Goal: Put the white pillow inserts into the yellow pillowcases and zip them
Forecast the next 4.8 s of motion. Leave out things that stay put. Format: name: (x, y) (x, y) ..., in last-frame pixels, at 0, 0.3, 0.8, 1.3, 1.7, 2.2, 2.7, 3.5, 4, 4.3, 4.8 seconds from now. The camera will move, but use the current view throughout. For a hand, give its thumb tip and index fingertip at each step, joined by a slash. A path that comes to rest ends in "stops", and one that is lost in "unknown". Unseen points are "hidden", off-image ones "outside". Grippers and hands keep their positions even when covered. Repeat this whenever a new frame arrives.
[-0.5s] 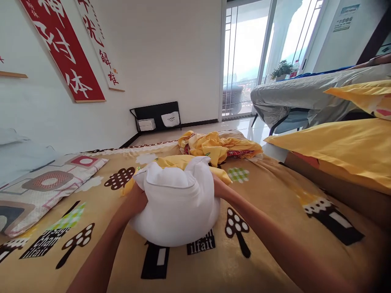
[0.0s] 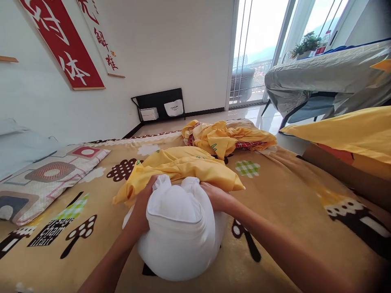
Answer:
white pillow insert: (178, 228) (178, 234) (176, 245) (183, 254) (182, 242) (172, 244) (175, 252) (177, 247) (180, 245) (180, 242) (180, 226)

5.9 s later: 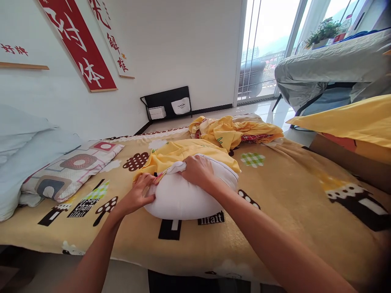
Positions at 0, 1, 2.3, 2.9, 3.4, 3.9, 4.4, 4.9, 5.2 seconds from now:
white pillow insert: (188, 192) (190, 197) (196, 185) (207, 180) (206, 178) (197, 180) (193, 181) (193, 184) (190, 184)
yellow pillowcase: (188, 153) (189, 155) (183, 149) (180, 145) (183, 142) (186, 144) (189, 145) (192, 148) (191, 149)
left hand: (156, 193)/(158, 185) (150, 199)/(153, 190) (162, 175)/(162, 166) (161, 164)/(157, 161) (163, 155)/(163, 156) (156, 155)/(157, 154) (167, 162)/(163, 164) (160, 171)/(161, 173) (153, 192)/(157, 181)
right hand: (181, 170)/(186, 168) (183, 180)/(180, 182) (207, 169)/(191, 162) (219, 160)/(207, 153) (217, 161)/(207, 156) (196, 164)/(196, 167) (187, 165)/(187, 170) (176, 170)/(177, 175) (182, 169)/(181, 172)

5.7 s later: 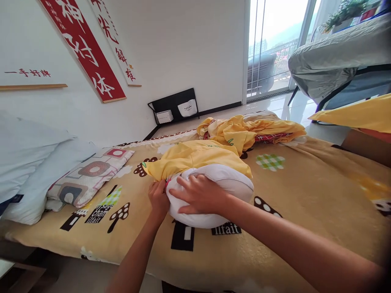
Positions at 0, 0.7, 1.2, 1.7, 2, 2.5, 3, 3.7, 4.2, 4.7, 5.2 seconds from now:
white pillow insert: (208, 194) (203, 193) (206, 180) (208, 179) (207, 184) (208, 185) (208, 183) (222, 180) (216, 183) (218, 210) (216, 212)
yellow pillowcase: (199, 155) (199, 155) (187, 150) (186, 152) (190, 152) (194, 151) (193, 152) (194, 145) (190, 152) (191, 164) (187, 162)
left hand: (164, 186)/(164, 194) (162, 195)/(161, 187) (164, 172)/(161, 174) (170, 176)/(167, 178) (164, 186)/(163, 189) (165, 193)/(164, 191) (167, 191)/(161, 187) (177, 172)/(176, 176) (177, 182)/(171, 187) (166, 207)/(164, 210) (191, 206)/(196, 190)
right hand: (179, 210)/(174, 190) (183, 194)/(174, 184) (188, 169)/(187, 168) (188, 169)/(189, 169) (185, 178)/(184, 174) (184, 181)/(182, 177) (188, 177)/(185, 172) (214, 164)/(207, 153) (200, 170)/(195, 161) (241, 223)/(235, 203) (243, 208)/(229, 194)

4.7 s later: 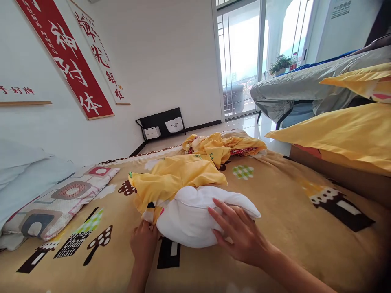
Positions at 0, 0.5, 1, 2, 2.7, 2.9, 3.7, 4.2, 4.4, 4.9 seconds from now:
white pillow insert: (199, 216) (196, 217) (199, 235) (165, 232) (173, 227) (170, 227) (127, 224) (134, 223) (144, 226) (177, 212)
yellow pillowcase: (177, 177) (172, 175) (174, 186) (169, 173) (159, 186) (157, 186) (127, 168) (131, 178) (136, 185) (155, 188)
left hand: (153, 222)/(151, 227) (175, 214)/(179, 199) (183, 213)/(191, 211) (155, 193)/(162, 186) (158, 220)/(162, 209) (151, 224)/(157, 216) (100, 219)/(91, 232) (105, 250)/(98, 239) (125, 243)/(119, 237) (157, 208)/(165, 210)
right hand: (218, 226)/(210, 207) (218, 212)/(208, 201) (196, 216)/(198, 220) (161, 220)/(162, 216) (172, 200)/(173, 199) (198, 225)/(187, 216) (114, 216)/(118, 212) (131, 199)/(130, 203) (150, 202)/(150, 206) (177, 243)/(166, 235)

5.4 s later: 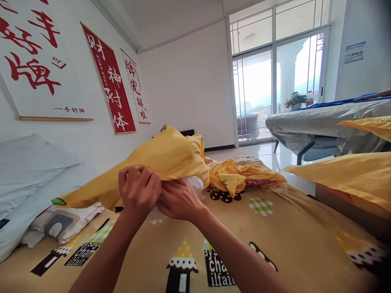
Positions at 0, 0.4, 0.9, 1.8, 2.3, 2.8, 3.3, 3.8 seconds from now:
white pillow insert: (174, 194) (153, 228) (159, 230) (196, 226) (196, 224) (191, 236) (191, 236) (202, 213)
yellow pillowcase: (156, 163) (152, 184) (165, 165) (232, 253) (230, 258) (237, 267) (225, 265) (229, 273)
left hand: (151, 178)/(155, 189) (105, 206)/(112, 216) (87, 216)/(87, 224) (186, 240)/(189, 221) (189, 238)/(195, 236) (178, 289)/outside (159, 224)/(148, 238) (145, 214)/(148, 219)
right hand: (159, 203)/(155, 195) (190, 210)/(206, 190) (189, 145)/(180, 147) (237, 200)/(234, 198) (242, 190)/(241, 194) (244, 215)/(234, 213) (240, 222)/(258, 229) (243, 229)/(265, 252)

